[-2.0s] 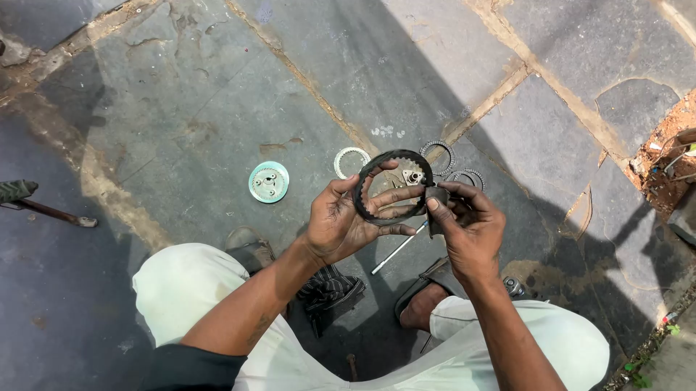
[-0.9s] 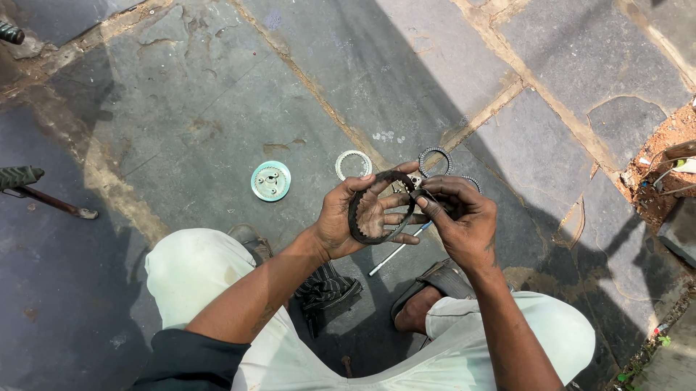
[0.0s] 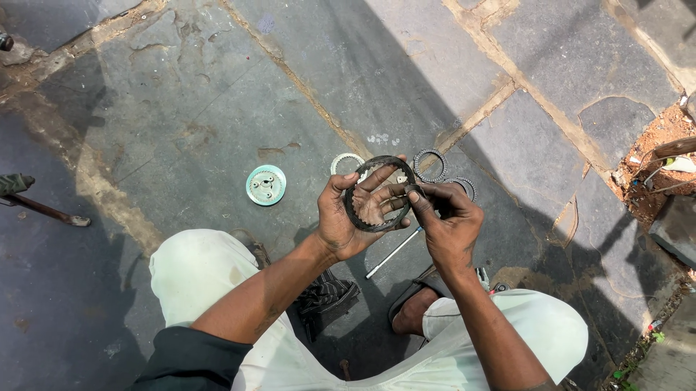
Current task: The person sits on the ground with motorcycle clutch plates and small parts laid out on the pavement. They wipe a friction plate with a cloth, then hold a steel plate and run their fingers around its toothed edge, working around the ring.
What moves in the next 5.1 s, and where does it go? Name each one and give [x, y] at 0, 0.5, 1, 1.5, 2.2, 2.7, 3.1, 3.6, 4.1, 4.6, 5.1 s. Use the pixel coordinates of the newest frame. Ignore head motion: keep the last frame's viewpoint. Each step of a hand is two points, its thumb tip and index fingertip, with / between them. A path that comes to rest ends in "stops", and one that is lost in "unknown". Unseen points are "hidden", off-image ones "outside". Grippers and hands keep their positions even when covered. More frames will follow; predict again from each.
toothed steel clutch plate: [380, 193] [383, 199] [390, 209] [397, 218] [396, 213] [389, 213] [388, 215] [394, 197] [379, 229] [314, 200] [266, 206]
folded brown sandpaper: [419, 195] [427, 192] [437, 189] [431, 193] [433, 192] [422, 194] [421, 196] hidden hidden hidden hidden
left hand: [350, 174]/[404, 162] [353, 174]/[407, 169] [363, 172]/[415, 185] [381, 182]/[427, 198] [375, 174]/[424, 191] [368, 174]/[420, 190] [369, 177]/[415, 194] [349, 179]/[392, 179] [335, 187]/[398, 197] [343, 214]/[298, 164] [284, 228]/[259, 183]
right hand: [414, 197]/[418, 187] [418, 193]/[420, 186] [431, 189]/[435, 181] [424, 195]/[429, 184] [431, 200]/[436, 183] [422, 203]/[425, 189] [424, 205]/[426, 189] [343, 212]/[335, 206] [355, 309]/[358, 300] [412, 272]/[406, 259] [408, 283]/[402, 279]

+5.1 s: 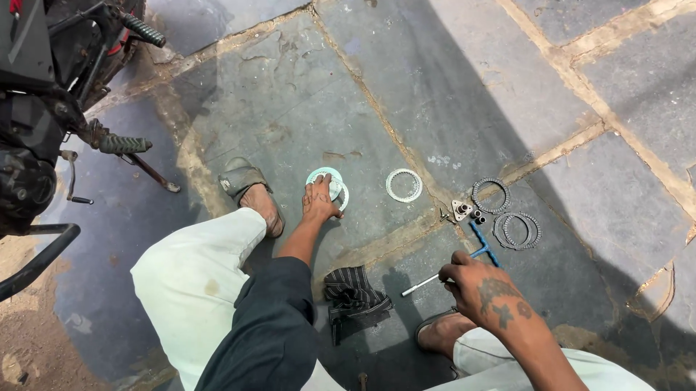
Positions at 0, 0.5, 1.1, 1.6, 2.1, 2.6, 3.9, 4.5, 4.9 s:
toothed steel clutch plate: [403, 185] [403, 185] [403, 185] [409, 170] [412, 181] [445, 194] [395, 177] [431, 174] [440, 169]
black striped cloth: [355, 296] [355, 296] [355, 296] [355, 296] [355, 296] [355, 296] [663, 147] [426, 215] [448, 235]
left hand: [342, 219]/[328, 175] [344, 199]/[322, 164] [408, 187]/[409, 186] [403, 191]/[403, 190] [408, 182]/[409, 180] [438, 186]/[432, 182] [400, 163]/[398, 159] [428, 181]/[423, 175] [438, 182]/[441, 183]
right hand: [451, 283]/[445, 280] [466, 290]/[451, 281] [466, 307]/[450, 296] [453, 310]/[439, 298] [464, 303]/[450, 293] [472, 257]/[472, 251] outside [442, 204]/[442, 170] [444, 188]/[447, 173]

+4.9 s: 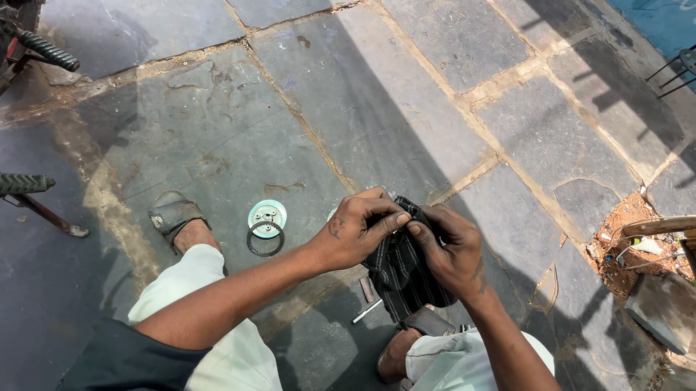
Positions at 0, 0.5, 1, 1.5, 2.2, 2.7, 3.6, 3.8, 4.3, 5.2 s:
toothed steel clutch plate: [405, 209] [387, 202] [428, 190] [435, 213] [420, 203] [424, 185] [413, 198] [411, 191] [409, 200] [419, 192]
black striped cloth: [408, 272] [384, 249] [421, 227] [430, 240] [410, 248] [405, 225] [403, 238] [406, 237] [397, 240] [405, 229]
left hand: [405, 221]/[403, 222] [379, 177]/[386, 192] [389, 207]/[406, 203] [390, 229]/[385, 199] [400, 195]/[428, 179] [401, 168]/[422, 149] [391, 190]/[412, 172] [389, 182]/[411, 162] [392, 188]/[410, 178] [401, 187]/[416, 162]
right hand: [411, 227]/[410, 213] [420, 214]/[406, 211] [471, 206]/[451, 203] [471, 206]/[457, 205] [426, 203]/[419, 204] [444, 187]/[428, 188] [424, 198]/[413, 197] [430, 192]/[416, 196] [415, 205]/[410, 202] [431, 192]/[421, 187]

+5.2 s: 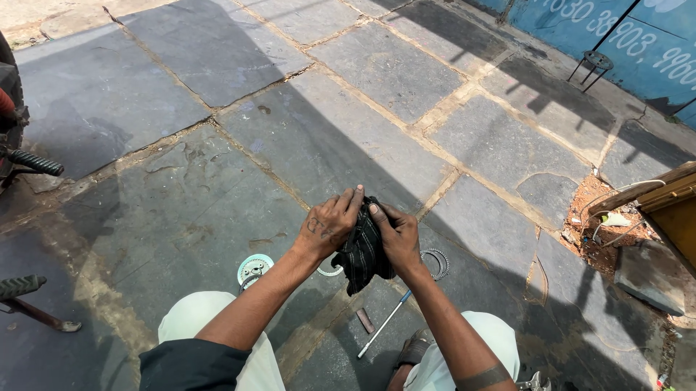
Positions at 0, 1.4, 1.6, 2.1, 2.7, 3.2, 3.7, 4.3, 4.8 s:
toothed steel clutch plate: [367, 211] [359, 196] [358, 206] [363, 205] [367, 211] [359, 194] [362, 203] [401, 183] [353, 209]
black striped cloth: [363, 248] [362, 239] [358, 242] [365, 243] [365, 248] [355, 241] [364, 247] [395, 236] [363, 238]
left hand: [351, 210]/[356, 185] [342, 188]/[345, 167] [344, 190]/[345, 171] [351, 191]/[354, 174] [356, 204]/[374, 186] [343, 182]/[340, 183] [345, 194]/[350, 183] [391, 249]/[386, 252] [339, 199]/[346, 189]
right hand: [373, 208]/[366, 206] [378, 203]/[370, 206] [376, 209]/[370, 210] [382, 205]/[373, 203] [374, 212]/[367, 212] [373, 209]/[367, 214] [376, 207]/[370, 206] [423, 197]/[408, 198] [367, 223]/[368, 215]

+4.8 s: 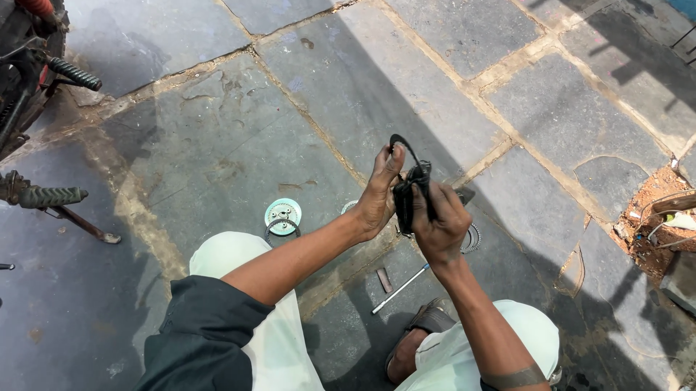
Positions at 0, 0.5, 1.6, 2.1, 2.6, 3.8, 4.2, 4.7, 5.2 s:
toothed steel clutch plate: [407, 168] [384, 168] [334, 125] [356, 69] outside [366, 151] stops
black striped cloth: [412, 201] [387, 199] [328, 316] stops
folded brown sandpaper: [384, 280] [384, 280] [381, 269] [406, 158] outside [381, 177] [379, 177] [386, 172] [378, 179]
left hand: [396, 155]/[400, 145] [366, 146]/[410, 142] [309, 111]/[361, 99] [326, 43]/[388, 32] outside [333, 135]/[381, 114] [338, 151]/[379, 109] [330, 139]/[379, 109] [329, 142]/[380, 111]
right hand: [421, 185]/[424, 177] [383, 205]/[384, 189] [384, 281]/[384, 276] [405, 170]/[410, 153] outside [377, 196]/[369, 185] [376, 198]/[367, 185] [381, 197]/[369, 182] [373, 202]/[363, 189]

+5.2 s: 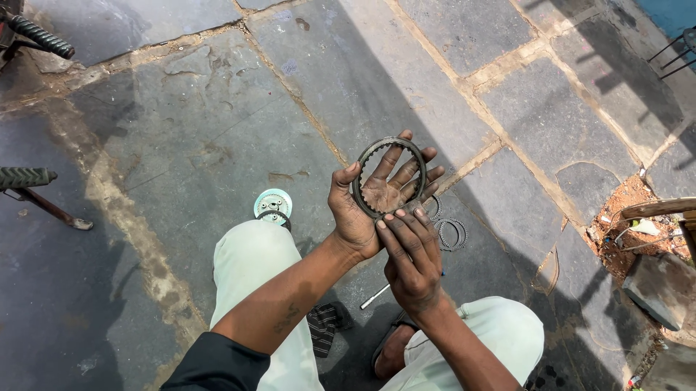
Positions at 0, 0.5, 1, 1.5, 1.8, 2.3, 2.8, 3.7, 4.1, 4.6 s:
folded brown sandpaper: [405, 214] [420, 205] [424, 199] [453, 204] [424, 201] [403, 211] [402, 215] [413, 212] [412, 216] [429, 204]
left hand: [352, 168]/[405, 135] [353, 168]/[407, 134] [353, 167]/[407, 137] [350, 157]/[403, 139] [349, 164]/[396, 151] [343, 165]/[392, 154] [348, 165]/[402, 155] stops
right hand: [392, 231]/[383, 218] [403, 224]/[396, 211] [405, 222]/[396, 208] [445, 214]/[444, 202] [409, 222]/[407, 210] [394, 230]/[387, 216] [392, 232]/[383, 219] [400, 230]/[392, 215] [397, 233]/[389, 219] [406, 226]/[399, 212]

